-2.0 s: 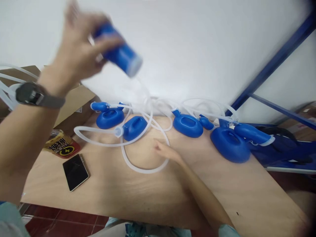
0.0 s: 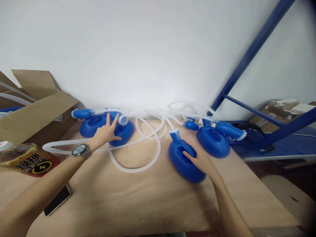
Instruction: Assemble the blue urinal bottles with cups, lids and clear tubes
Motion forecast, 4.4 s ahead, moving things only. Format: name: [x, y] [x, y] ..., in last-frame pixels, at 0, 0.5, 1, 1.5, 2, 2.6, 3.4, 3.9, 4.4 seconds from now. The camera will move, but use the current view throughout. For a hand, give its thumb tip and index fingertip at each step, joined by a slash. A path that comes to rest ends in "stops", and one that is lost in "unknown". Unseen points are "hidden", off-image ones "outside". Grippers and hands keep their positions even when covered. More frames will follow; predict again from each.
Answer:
blue urinal cup with lid: [116, 118] [106, 111] [114, 111] stops
blue urinal bottle: [122, 133] [116, 126] stops
clear tube with cap: [121, 169] [115, 153] [107, 145] stops
blue urinal bottle: [186, 160] [226, 190] [192, 177] [179, 173] [179, 172] [178, 173] [179, 177] [183, 172] [177, 171]
blue urinal cup with handle: [192, 125] [192, 125] [192, 125] [192, 125] [192, 125] [192, 125] [192, 125] [192, 125] [169, 141]
clear tube with cap: [148, 122] [148, 122] [146, 148] [123, 148] [124, 153] [121, 156] stops
white plastic ring: hidden hidden hidden hidden [156, 154] [157, 157] [143, 146] [136, 141] [134, 138]
left hand: [122, 137]/[118, 114] [119, 124]/[108, 110] [146, 129]/[149, 122] [168, 155]/[164, 156] [147, 139]/[147, 143] [161, 164]/[153, 168] [158, 165]/[149, 176] [142, 134]/[140, 140] [136, 134]/[137, 137]
right hand: [184, 150]/[184, 141] [227, 174]/[227, 170] [190, 168]/[188, 158] [176, 165]/[173, 155] [178, 167]/[174, 157] [176, 170]/[172, 159] [181, 175]/[177, 164] [193, 154]/[182, 153] [167, 146]/[167, 136]

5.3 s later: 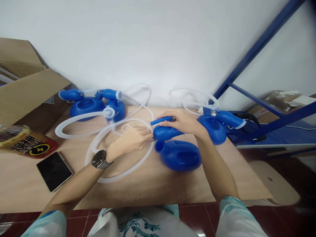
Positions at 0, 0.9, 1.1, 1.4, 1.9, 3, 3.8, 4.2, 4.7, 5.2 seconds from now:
blue urinal bottle: [180, 155] [180, 155] [180, 155] [180, 155] [180, 155] [180, 155] [180, 155] [180, 155] [180, 155] [177, 145]
blue urinal cup with handle: [165, 132] [163, 132] [162, 133] [172, 126] [144, 133] [123, 127] [116, 150] [120, 143] stops
clear tube with cap: [121, 148] [116, 149] [116, 148] [106, 146] [132, 177] stops
white plastic ring: hidden hidden hidden hidden hidden [134, 122] [183, 108] [162, 136] [153, 135] [157, 139]
left hand: [150, 138]/[149, 140] [152, 139]/[153, 131] [157, 142]/[151, 134] [140, 131]/[138, 141] [145, 138]/[136, 114] [125, 120]/[122, 124] [123, 139]/[119, 141] [144, 144]/[148, 135] [152, 138]/[152, 138] [161, 143]/[159, 132]
right hand: [159, 122]/[155, 120] [157, 125]/[155, 122] [156, 124]/[155, 121] [168, 118]/[168, 112] [137, 122]/[134, 115] [131, 119]/[131, 120] [180, 112]/[181, 123] [161, 134]/[162, 144] [169, 136]/[165, 125] [173, 144]/[176, 141]

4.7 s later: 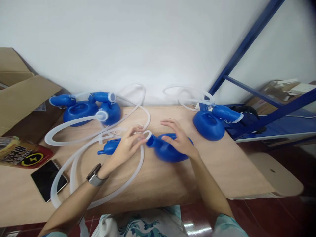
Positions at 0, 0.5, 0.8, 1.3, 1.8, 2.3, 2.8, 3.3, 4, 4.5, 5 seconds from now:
blue urinal bottle: [171, 148] [173, 145] [173, 145] [170, 147] [170, 145] [173, 142] stops
blue urinal cup with handle: [112, 147] [112, 147] [112, 147] [112, 147] [112, 147] [112, 147] [110, 146] [128, 147] [139, 147] [121, 135] [131, 122]
white plastic ring: hidden hidden hidden hidden hidden [122, 131] [135, 143] [144, 143] [134, 135] [129, 131] [136, 121]
white plastic ring: [147, 136] [152, 139] [153, 139] [151, 136] [150, 133] [156, 126] stops
left hand: [146, 139]/[146, 139] [155, 144]/[154, 133] [155, 146]/[156, 134] [162, 140]/[166, 130] [125, 133]/[124, 137] [123, 131]/[122, 135] [130, 143]/[134, 139] [129, 153]/[129, 138] [141, 155]/[144, 143] [122, 137]/[122, 127] [132, 124]/[134, 117]
right hand: [162, 136]/[158, 125] [169, 143]/[172, 140] [169, 143]/[172, 139] [166, 144]/[167, 139] [168, 138]/[169, 135] [173, 133]/[176, 127] [136, 140]/[135, 138] [143, 134]/[144, 139] [149, 138]/[142, 126] [137, 129]/[136, 125] [137, 130]/[136, 131]

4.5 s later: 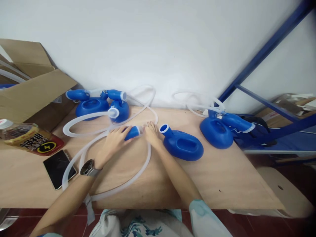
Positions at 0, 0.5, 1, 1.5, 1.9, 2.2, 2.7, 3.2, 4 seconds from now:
blue urinal cup with handle: [130, 133] [139, 121] [139, 121] [139, 121] [144, 114] [142, 116] [142, 117] [153, 134] [159, 121]
white plastic ring: [139, 130] [145, 121] [145, 120] [145, 120] [149, 104] hidden hidden hidden hidden
clear lid with strap: [147, 124] [146, 123] [145, 121] [133, 120] [135, 115] [130, 115] [129, 118] [138, 134] [153, 118]
left hand: [130, 136]/[132, 126] [140, 124]/[142, 117] [144, 122]/[147, 113] [136, 121]/[134, 118] [139, 115]/[139, 108] [135, 114]/[134, 104] [137, 116]/[139, 107] [154, 143]/[152, 113] [156, 118]/[158, 115]
right hand: [145, 129]/[143, 125] [145, 130]/[143, 131] [145, 120]/[143, 120] [138, 121]/[143, 114] [139, 110]/[150, 103] [136, 124]/[132, 109] [135, 132]/[134, 114] [147, 144]/[163, 120] [151, 131]/[169, 114]

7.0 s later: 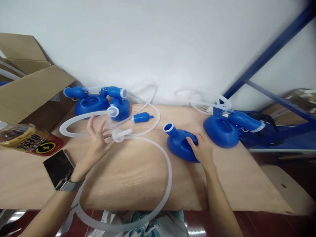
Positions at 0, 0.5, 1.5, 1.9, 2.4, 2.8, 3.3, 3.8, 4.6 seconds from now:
blue urinal bottle: [184, 145] [180, 148] [183, 152] [182, 152] [183, 151] [195, 147] [209, 143] stops
blue urinal cup with handle: [142, 118] [142, 118] [142, 118] [142, 118] [142, 118] [142, 118] [142, 118] [142, 116] [125, 126]
clear tube with cap: [160, 205] [159, 210] [156, 212] [155, 218] [156, 218] [160, 220] [158, 221] [160, 215] [154, 197]
clear lid with strap: [133, 119] [133, 119] [133, 119] [133, 119] [133, 119] [133, 119] [133, 119] [125, 122] [100, 132]
left hand: [119, 137]/[108, 118] [151, 132]/[162, 123] [174, 135]/[170, 131] [172, 132]/[169, 131] [172, 133]/[171, 127] [110, 170]/[112, 159] [118, 151]/[121, 153] [143, 115]/[141, 111] [123, 134]/[124, 119]
right hand: [187, 138]/[189, 135] [182, 142]/[182, 138] [176, 135]/[177, 141] [173, 136]/[176, 139] [173, 134]/[177, 140] [190, 128]/[194, 124] [127, 151]/[124, 138] [198, 125]/[193, 111] [159, 126]/[157, 129]

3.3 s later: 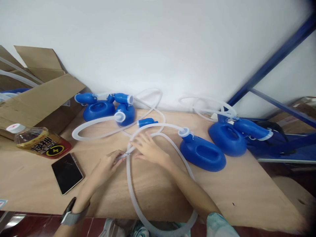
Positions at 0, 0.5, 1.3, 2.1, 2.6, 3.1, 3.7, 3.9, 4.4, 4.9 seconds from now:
blue urinal bottle: [203, 153] [203, 153] [203, 153] [203, 153] [203, 153] [203, 153] [203, 153] [203, 153] [203, 153] [210, 150]
blue urinal cup with handle: [147, 122] [147, 121] [134, 131] [146, 152] [145, 151] [159, 134] [148, 120] [150, 122] [158, 127] [127, 120]
clear tube with cap: [163, 232] [168, 225] [160, 205] [171, 215] [172, 217] [177, 219] [176, 210] [175, 209] [174, 211] [182, 217]
clear lid with strap: [138, 123] [131, 126] [110, 136] [128, 161] [124, 156] [141, 136] [126, 116] [131, 120] [140, 130] [110, 120]
left hand: [124, 156]/[126, 158] [148, 121]/[146, 117] [131, 139]/[134, 124] [142, 151]/[139, 148] [146, 153]/[140, 147] [155, 139]/[150, 118] [146, 122]/[139, 104] [148, 127]/[142, 109] [153, 136]/[154, 118] [125, 120]/[119, 113]
right hand: [133, 156]/[129, 143] [206, 132]/[200, 118] [166, 132]/[163, 135] [162, 131]/[170, 142] [163, 133]/[166, 144] [181, 116]/[177, 127] [179, 120]/[173, 118] [181, 117]/[175, 119] [181, 116]/[178, 122] [214, 134]/[213, 133]

